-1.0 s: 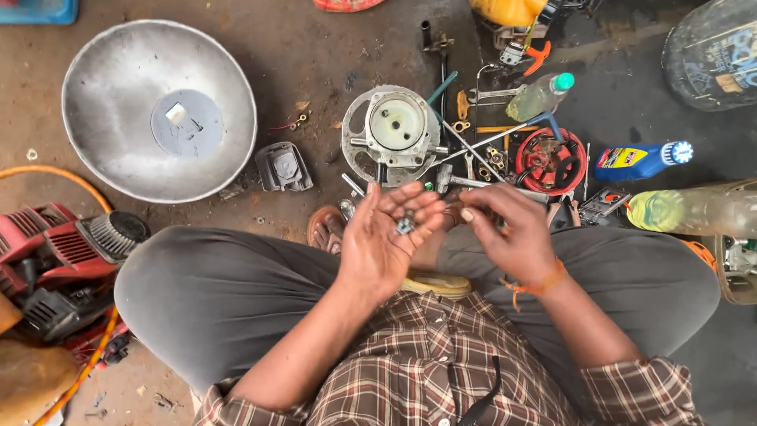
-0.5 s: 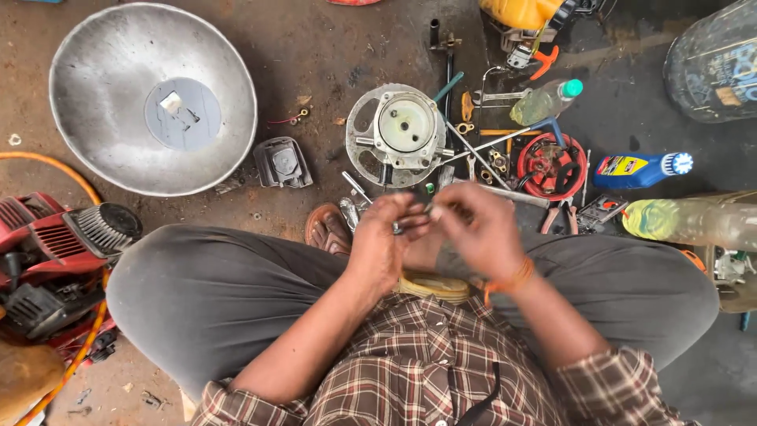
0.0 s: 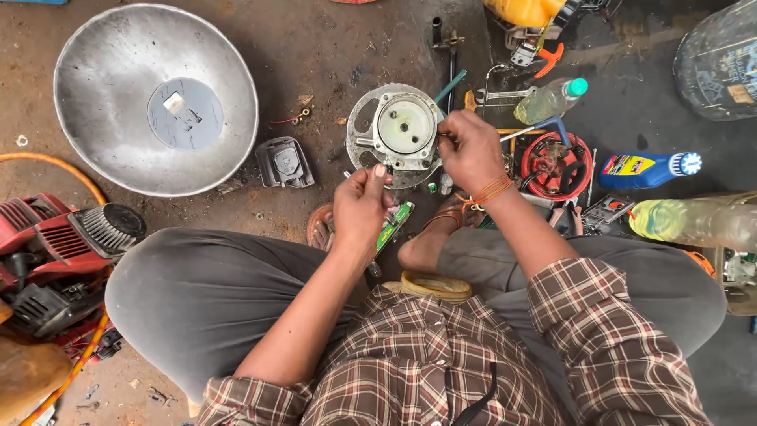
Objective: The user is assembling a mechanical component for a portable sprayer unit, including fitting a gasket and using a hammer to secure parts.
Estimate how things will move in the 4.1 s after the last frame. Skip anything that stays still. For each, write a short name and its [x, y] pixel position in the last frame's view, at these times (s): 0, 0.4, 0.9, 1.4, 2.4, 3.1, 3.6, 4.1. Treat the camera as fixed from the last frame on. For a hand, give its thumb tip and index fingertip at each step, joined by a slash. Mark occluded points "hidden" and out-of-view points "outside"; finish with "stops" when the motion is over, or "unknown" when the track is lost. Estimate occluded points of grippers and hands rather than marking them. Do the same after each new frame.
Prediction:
left hand: [382, 170]/[390, 181] [397, 171]/[394, 169] [403, 171]/[396, 165] [400, 170]/[393, 164] [403, 174]/[393, 170] stops
right hand: [445, 139]/[444, 132] [439, 144]/[438, 135] [436, 148]/[439, 135] [437, 145]/[440, 133] [441, 151]/[442, 138] stops

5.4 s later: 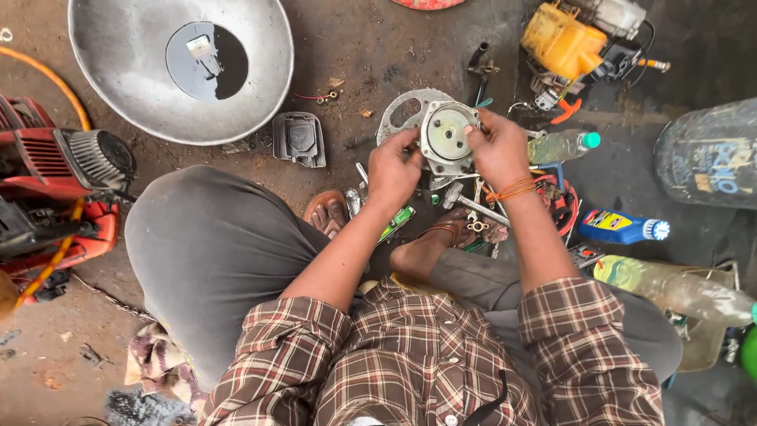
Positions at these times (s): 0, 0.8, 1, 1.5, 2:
round metal pump housing: [450, 136] [460, 156] [468, 153] [471, 155] [467, 149]
left hand: [418, 152]/[420, 132] [427, 150]/[437, 140] [435, 144]/[444, 134] [444, 126]/[440, 140] [443, 157]/[452, 148]
right hand: [469, 129]/[473, 113] [482, 137]/[477, 123] [488, 135]/[480, 124] [488, 139]/[481, 129] [482, 134]/[476, 123]

